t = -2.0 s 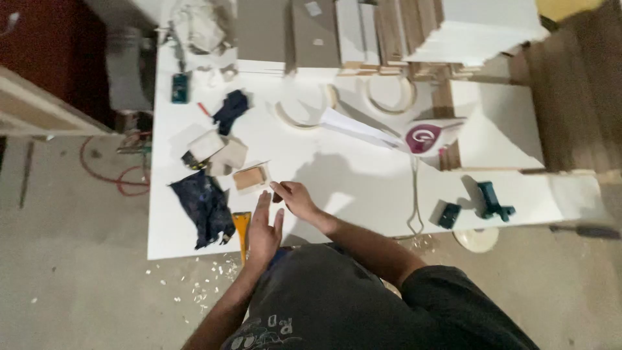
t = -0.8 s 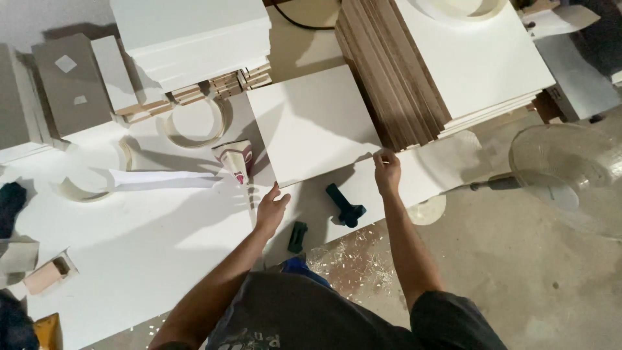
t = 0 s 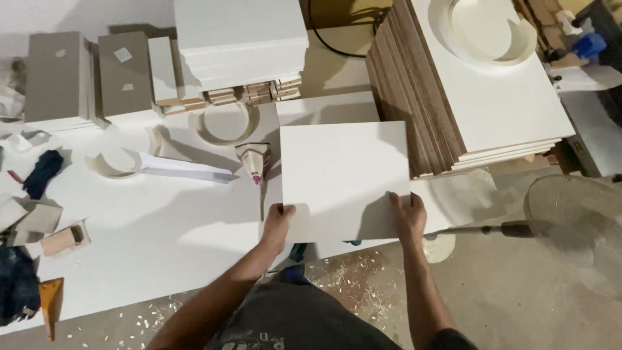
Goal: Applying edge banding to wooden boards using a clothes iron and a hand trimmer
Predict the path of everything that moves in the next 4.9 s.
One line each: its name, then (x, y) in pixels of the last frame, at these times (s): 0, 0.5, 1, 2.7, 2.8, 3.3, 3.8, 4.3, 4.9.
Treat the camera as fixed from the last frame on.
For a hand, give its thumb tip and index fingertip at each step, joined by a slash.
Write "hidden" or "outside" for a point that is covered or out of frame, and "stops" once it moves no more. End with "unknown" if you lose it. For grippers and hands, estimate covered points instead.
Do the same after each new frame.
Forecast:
white laminated board: (345, 182) (192, 233) (96, 242) (106, 229) stops
white edge banding strip: hidden hidden hidden hidden hidden hidden (158, 166) (118, 170) (101, 264)
left hand: (295, 206)/(289, 206) (176, 232)/(147, 229) (74, 239)/(45, 240) outside (35, 326)/outside (72, 179)/(63, 184) (130, 171)/(132, 172) (72, 154)/(75, 153) (16, 308)/(18, 303)
right hand: (387, 193)/(404, 195) (259, 244)/(267, 235) (192, 207)/(211, 190) (33, 294)/outside (78, 228)/outside (133, 265)/(138, 276) (153, 246)/(155, 255) (132, 256)/(139, 262) (173, 226)/(159, 217)

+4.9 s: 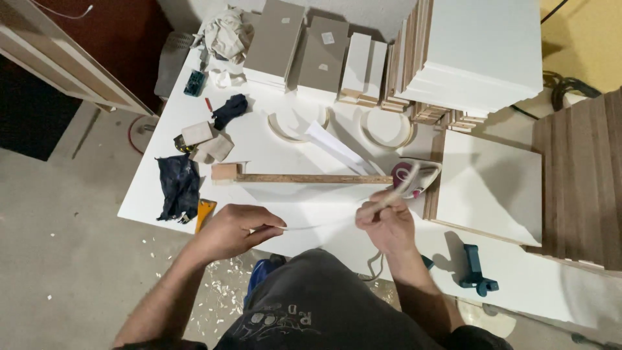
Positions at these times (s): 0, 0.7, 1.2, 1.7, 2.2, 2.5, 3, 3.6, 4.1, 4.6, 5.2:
white edge banding strip: (335, 223) (323, 214) (317, 174) (317, 176) (314, 179) (308, 179) (303, 189) hidden hidden (314, 172) (315, 172)
folded printed paper sheet: (338, 149) (338, 149) (338, 149) (338, 149) (338, 149) (338, 149) (344, 157) (328, 154) (309, 176) (337, 172) (336, 172)
left hand: (279, 231)/(285, 228) (248, 224)/(250, 216) (243, 173)/(242, 165) (243, 174)/(241, 169) (243, 175)/(241, 170) (255, 141)/(254, 146) (304, 154)/(309, 149) (257, 128)/(272, 133) (259, 151)/(264, 154) (304, 177)/(310, 174) (302, 178)/(307, 175)
right hand: (391, 215)/(373, 200) (389, 209)/(391, 205) (390, 172)/(390, 167) (390, 173)/(390, 172) (388, 176)/(389, 174) (386, 176)/(389, 174) (385, 184)/(386, 182) (387, 171)/(389, 167) (385, 169)/(386, 167) (389, 167)/(393, 165) (381, 179)/(383, 174)

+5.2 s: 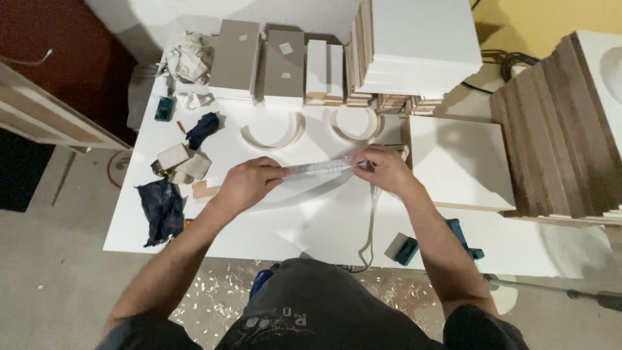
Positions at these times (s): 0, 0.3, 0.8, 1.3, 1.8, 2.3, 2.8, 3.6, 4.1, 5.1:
white laminated board: (294, 188) (294, 188) (294, 188) (311, 184) (313, 184) (310, 187) (310, 185) (261, 195) (280, 190) (270, 192)
white edge banding strip: (290, 172) (265, 174) (223, 178) stops
folded printed paper sheet: (309, 169) (293, 173) (315, 171) (311, 170) (311, 168) (320, 168) (318, 170) (260, 178) stops
purple and white clothes iron: (397, 153) (397, 153) (397, 153) (387, 165) (395, 154) (382, 155) (362, 154) (277, 169) (337, 161) (312, 162)
left hand: (278, 180)/(282, 177) (242, 185)/(245, 184) (304, 177)/(305, 171) (305, 173)/(304, 176) (306, 172)/(304, 174) (310, 172)/(309, 174) (303, 173)/(304, 171) (230, 183)/(234, 174) (248, 174)/(231, 172) (240, 173)/(232, 172)
right hand: (352, 169)/(352, 164) (354, 171)/(355, 167) (353, 173)/(352, 163) (380, 187)/(387, 182) (404, 156)/(407, 165) (368, 137)/(395, 139) (349, 144)/(374, 139) (259, 162)/(289, 152) (323, 149)/(351, 141) (297, 155)/(324, 145)

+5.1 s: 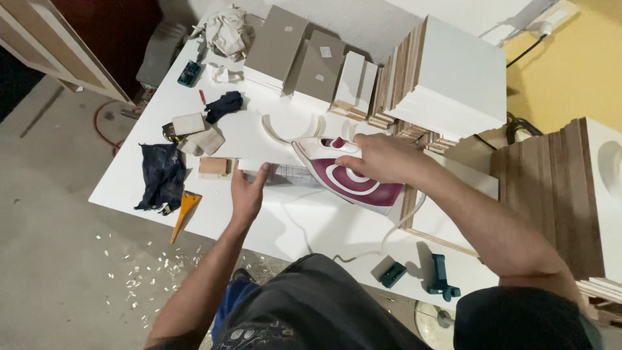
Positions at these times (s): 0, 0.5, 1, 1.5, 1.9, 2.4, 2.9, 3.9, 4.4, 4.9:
purple and white clothes iron: (350, 173) (314, 171) (416, 182) (397, 180) (335, 178) (266, 171) (248, 170) (263, 172) (239, 168) (258, 170)
left hand: (270, 164)/(258, 160) (275, 168)/(259, 166) (276, 166)/(252, 160) (271, 184)/(261, 179) (265, 178)/(260, 180) (250, 178)/(248, 182) stops
right hand: (341, 163)/(363, 160) (309, 162)/(334, 157) (393, 168)/(413, 169) (377, 166)/(397, 163) (330, 161)/(353, 157) (277, 154)/(304, 149) (264, 154)/(293, 147) (276, 158)/(304, 150) (251, 155)/(278, 146) (269, 157)/(297, 151)

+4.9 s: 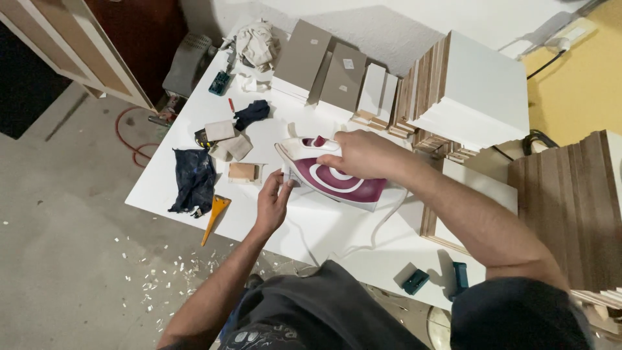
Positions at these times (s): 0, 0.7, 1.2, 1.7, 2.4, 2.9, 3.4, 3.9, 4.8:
white laminated board: (309, 197) (320, 195) (320, 195) (320, 195) (320, 195) (320, 195) (320, 195) (320, 195) (323, 190)
folded printed paper sheet: (289, 176) (294, 176) (328, 180) (342, 183) (298, 109) (316, 152) (326, 176) stops
purple and white clothes iron: (331, 171) (344, 176) (410, 185) (450, 183) (416, 207) (406, 214) (398, 218) stops
small wooden block: (243, 171) (243, 171) (243, 171) (243, 171) (243, 171) (243, 171) (247, 168) (371, 242) (397, 179)
left hand: (289, 181)/(289, 186) (295, 181)/(298, 185) (311, 183)/(312, 185) (311, 183)/(312, 185) (259, 119)/(260, 134) (244, 175)/(242, 169) (244, 184)/(235, 166) (334, 251)/(323, 220) (303, 185)/(292, 174)
right hand: (320, 160)/(341, 155) (337, 166)/(357, 163) (408, 176)/(424, 172) (461, 177)/(469, 174) (409, 217)/(421, 225) (396, 222)/(407, 229) (377, 243)/(379, 246) (349, 265)/(345, 225) (380, 198)/(378, 176)

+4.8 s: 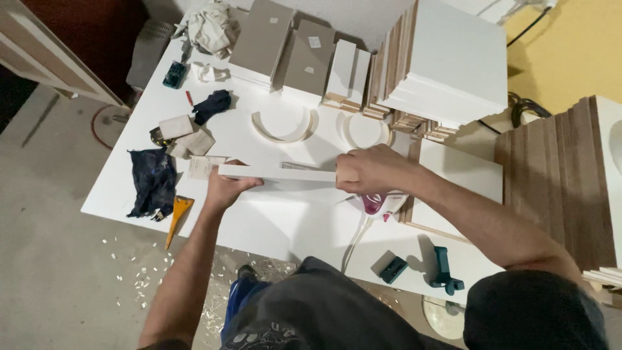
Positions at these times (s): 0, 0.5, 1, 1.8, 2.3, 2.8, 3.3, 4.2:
white laminated board: (296, 182) (284, 190) (276, 187) (299, 185) (290, 182) (291, 202) (282, 183) (295, 186)
small wooden block: (345, 174) (182, 171) (258, 176) (400, 181) (311, 178) (170, 184) (282, 182) (365, 177)
left hand: (263, 181)/(251, 170) (264, 188)/(255, 181) (266, 190)/(254, 180) (256, 181)/(245, 170) (263, 186)/(252, 174) (270, 189)/(263, 177) (264, 184)/(253, 175) (260, 182)/(247, 172)
right hand: (339, 193)/(340, 168) (229, 189)/(234, 165) (283, 191)/(285, 169) (380, 196)/(373, 166) (321, 193)/(318, 166) (230, 193)/(226, 162) (304, 193)/(302, 163) (356, 193)/(355, 170)

